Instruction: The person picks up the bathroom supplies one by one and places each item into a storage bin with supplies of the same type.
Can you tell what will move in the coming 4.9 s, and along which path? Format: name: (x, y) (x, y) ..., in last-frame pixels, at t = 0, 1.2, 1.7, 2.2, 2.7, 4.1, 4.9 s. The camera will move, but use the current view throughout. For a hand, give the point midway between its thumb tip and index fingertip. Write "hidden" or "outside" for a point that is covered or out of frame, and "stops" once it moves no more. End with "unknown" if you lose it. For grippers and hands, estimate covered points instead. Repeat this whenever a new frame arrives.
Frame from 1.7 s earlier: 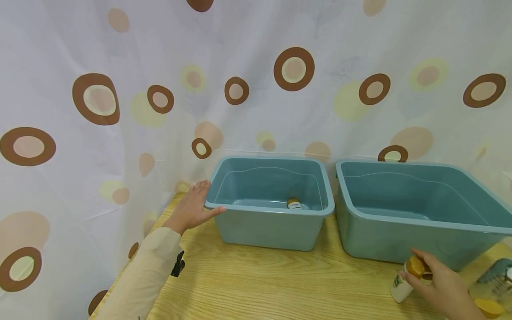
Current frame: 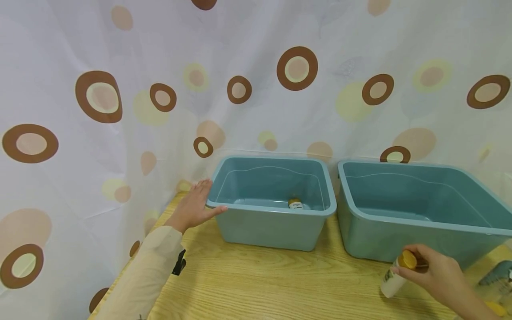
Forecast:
small white bottle with round yellow cap: (398, 274) (393, 260) (392, 254) (388, 245) (385, 236) (357, 195) (334, 177)
right hand: (397, 256) (394, 243) (393, 237) (390, 228) (387, 220) (363, 182) (340, 165)

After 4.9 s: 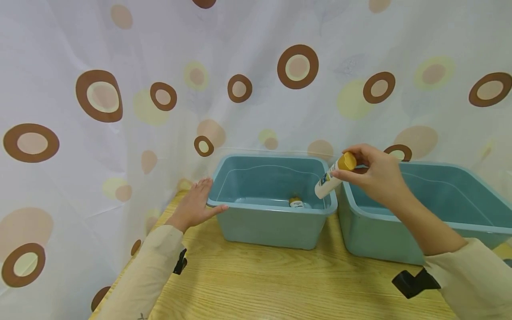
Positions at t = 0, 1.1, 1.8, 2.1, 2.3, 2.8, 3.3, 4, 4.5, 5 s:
small white bottle with round yellow cap: (334, 176) (314, 185) (306, 189) (302, 191) (298, 193) (296, 198) (297, 198) (298, 201) (290, 205) hidden
right hand: (340, 163) (315, 175) (308, 176) (303, 177) (299, 180) (297, 190) (298, 191) (300, 195) (298, 194) (303, 180)

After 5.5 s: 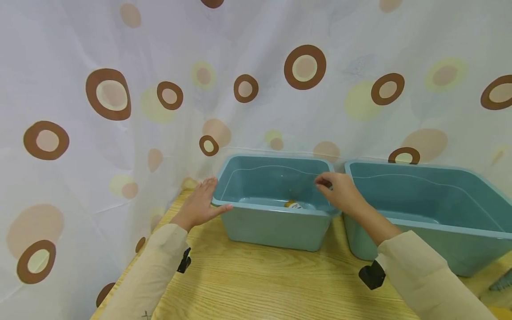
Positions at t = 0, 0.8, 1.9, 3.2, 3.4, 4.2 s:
right hand: (319, 184) (325, 195) (339, 214) (376, 244) (382, 248) (406, 265)

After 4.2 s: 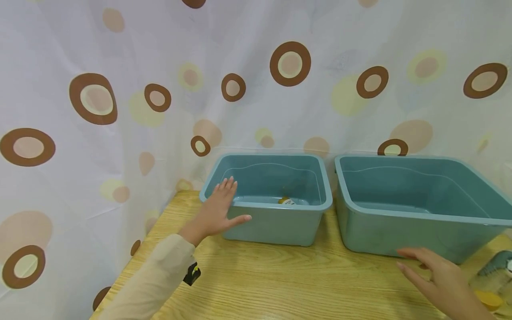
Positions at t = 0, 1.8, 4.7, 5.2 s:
left hand: (250, 196) (305, 205) unknown
right hand: (394, 255) (452, 270) unknown

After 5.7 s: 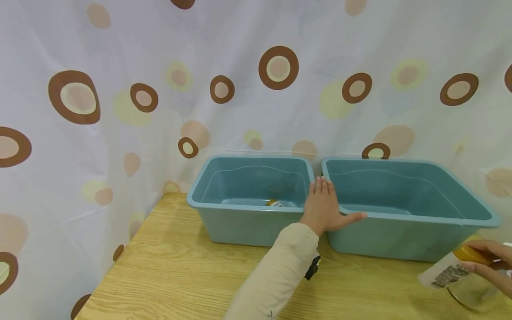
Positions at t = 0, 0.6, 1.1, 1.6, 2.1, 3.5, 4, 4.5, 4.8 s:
large white shampoo bottle with yellow cap: (450, 268) (459, 240) (453, 207) (435, 192) (418, 181) hidden hidden (399, 211) (399, 211)
right hand: (457, 243) (468, 214) (468, 184) (448, 171) (430, 164) unknown

